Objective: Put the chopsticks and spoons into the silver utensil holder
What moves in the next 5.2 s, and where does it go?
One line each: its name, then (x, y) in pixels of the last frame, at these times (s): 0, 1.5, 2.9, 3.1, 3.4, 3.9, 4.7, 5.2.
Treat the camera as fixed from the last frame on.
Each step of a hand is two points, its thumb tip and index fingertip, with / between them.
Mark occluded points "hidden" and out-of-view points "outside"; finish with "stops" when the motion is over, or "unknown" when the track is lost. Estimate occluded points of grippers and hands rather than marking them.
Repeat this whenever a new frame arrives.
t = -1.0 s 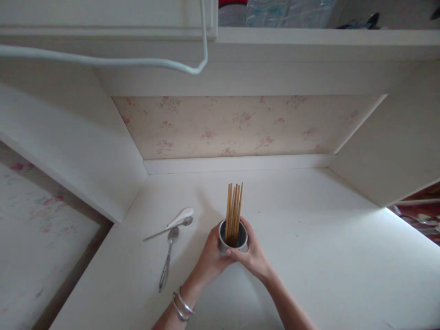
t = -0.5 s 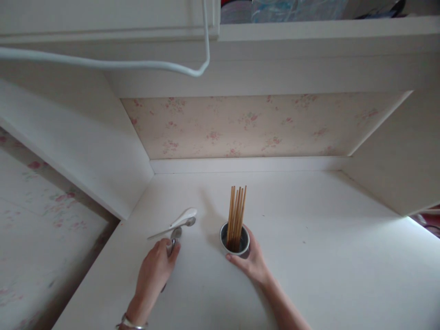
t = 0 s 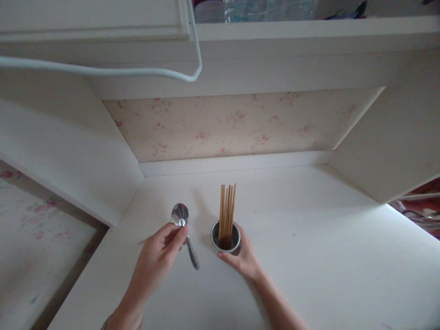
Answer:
silver utensil holder: (225, 238) (221, 239) hidden (211, 243) (218, 242) (220, 240) (219, 242) (223, 241)
bunch of wooden chopsticks: (226, 215) (224, 215) hidden (224, 201) (222, 216) (222, 214) (223, 214) (226, 214)
metal spoon with wide handle: (186, 235) (208, 223) hidden (203, 218) (204, 224) (206, 222) (209, 226) (212, 225)
long thin metal spoon: (162, 232) (162, 232) (151, 251) (188, 231) (238, 215) (233, 226) (231, 222) (235, 219)
left hand: (189, 230)/(188, 235) (228, 256)/(223, 224) unknown
right hand: (219, 254)/(228, 222) (243, 243)/(246, 224) (167, 240)/(160, 238) (201, 228)/(195, 226) (247, 208)/(255, 210) (238, 217)/(246, 212) (230, 225)/(230, 218) (221, 248)/(229, 221)

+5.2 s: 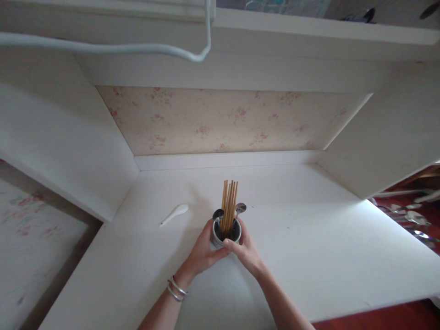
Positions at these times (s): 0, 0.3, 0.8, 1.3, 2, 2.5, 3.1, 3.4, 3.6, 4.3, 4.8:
silver utensil holder: (226, 234) (228, 232) (230, 231) (232, 232) (237, 235) (229, 234) (274, 192) (281, 192) stops
bunch of wooden chopsticks: (228, 208) (232, 208) (238, 207) (243, 208) (243, 202) (242, 203) (291, 168) (297, 168) stops
metal spoon with wide handle: (218, 218) (220, 219) (225, 217) (231, 217) (230, 214) (228, 216) (277, 176) (285, 175) stops
long thin metal spoon: (238, 213) (239, 212) (243, 211) (246, 212) (248, 212) (247, 215) (295, 178) (302, 177) stops
white ceramic spoon: (175, 213) (181, 211) (178, 206) (214, 212) (228, 230) (228, 231) (279, 188) (288, 185) stops
left hand: (232, 248)/(226, 218) (183, 216)/(185, 207) (177, 208)/(178, 208) (218, 209)/(216, 209) (226, 224)/(225, 220) (209, 227)/(206, 228) (206, 239)/(208, 242) (206, 240)/(207, 244) (207, 240)/(208, 244) (206, 240)/(207, 244) (208, 236)/(200, 250)
right hand: (224, 240)/(230, 215) (224, 245)/(229, 216) (225, 246)/(229, 215) (228, 248)/(229, 215) (227, 249)/(229, 216) (222, 248)/(229, 219) (269, 196)/(277, 186) (279, 192)/(285, 184) (279, 193)/(287, 185) (278, 195)/(287, 182) (290, 214)/(295, 215)

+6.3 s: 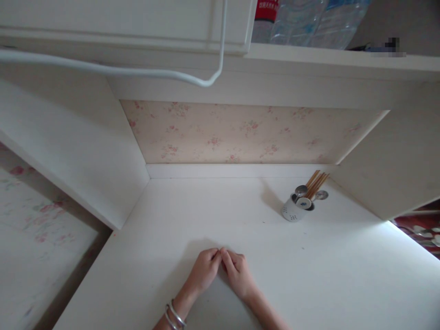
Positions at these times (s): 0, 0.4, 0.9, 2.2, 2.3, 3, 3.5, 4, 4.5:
silver utensil holder: (295, 209) (295, 209) (295, 209) hidden hidden (236, 273) (228, 276) (228, 285) (229, 288)
bunch of wooden chopsticks: (315, 185) (315, 185) (315, 185) hidden hidden (204, 235) (197, 233) (198, 241) (201, 249)
metal spoon with wide handle: (300, 192) (300, 192) (300, 192) hidden hidden (201, 247) (196, 249) hidden hidden
long thin metal spoon: (320, 196) (320, 196) (320, 196) hidden hidden (209, 232) hidden hidden hidden
white ceramic spoon: (303, 204) (303, 204) (303, 204) hidden hidden (218, 239) (208, 239) stops
left hand: (223, 248)/(225, 265) (223, 248)/(226, 264) (224, 249)/(226, 265) (221, 233)/(217, 243) (220, 230)/(218, 237) (200, 221)/(202, 216) (201, 223)/(202, 221) (199, 222)/(202, 225) (210, 226)/(207, 224)

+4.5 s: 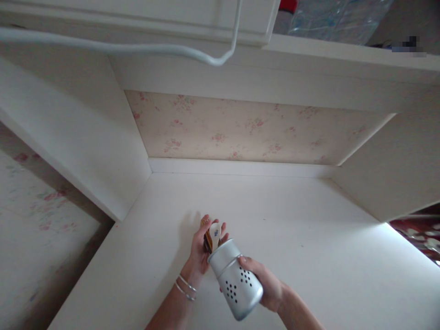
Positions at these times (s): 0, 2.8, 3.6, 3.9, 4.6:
silver utensil holder: (235, 280) (252, 257) (253, 273) stops
bunch of wooden chopsticks: (208, 242) (180, 198) (185, 194) (184, 193) (187, 191)
long thin metal spoon: hidden hidden (185, 179) (176, 182) (178, 183)
white ceramic spoon: (215, 235) (188, 183) stops
left hand: (213, 221)/(209, 218) (181, 172)/(177, 169) (182, 192)/(187, 190) (185, 192)/(185, 190) (190, 190)/(188, 187)
right hand: (240, 256)/(223, 268) (252, 262)/(230, 264) (248, 268)/(229, 265) stops

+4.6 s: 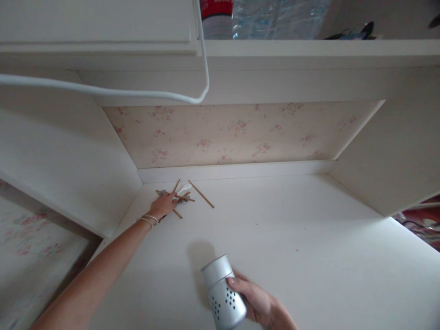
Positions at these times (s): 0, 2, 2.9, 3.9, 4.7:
silver utensil holder: (223, 291) (200, 183) stops
bunch of wooden chopsticks: (175, 201) (160, 208) stops
long thin metal spoon: (163, 193) (152, 209) stops
left hand: (178, 199)/(177, 195) (182, 263)/(186, 255) (223, 252)/(214, 265) stops
right hand: (230, 282)/(213, 276) (198, 191)/(207, 177) (220, 257)/(221, 273) stops

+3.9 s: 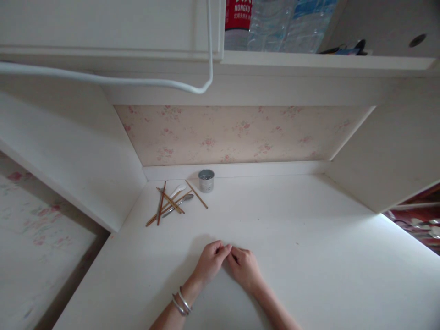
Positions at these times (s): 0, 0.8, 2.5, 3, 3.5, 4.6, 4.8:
bunch of wooden chopsticks: (167, 204) (167, 204) (168, 202) (170, 201) (182, 200) (150, 267) (147, 261)
long thin metal spoon: (161, 204) (161, 204) hidden hidden hidden (143, 265) (140, 262)
white ceramic spoon: (177, 192) (177, 192) (177, 192) (177, 192) hidden (177, 230) (172, 228)
left hand: (230, 244)/(221, 256) (230, 245)/(221, 257) (157, 204)/(159, 199) (168, 200)/(168, 195) (195, 191)/(191, 185) (185, 238)/(185, 228) (181, 233)/(179, 224)
right hand: (228, 250)/(226, 263) (228, 251)/(226, 263) (225, 249)/(229, 265) (225, 248)/(228, 264) (225, 247)/(228, 263) (224, 245)/(228, 262) (218, 227)/(218, 228)

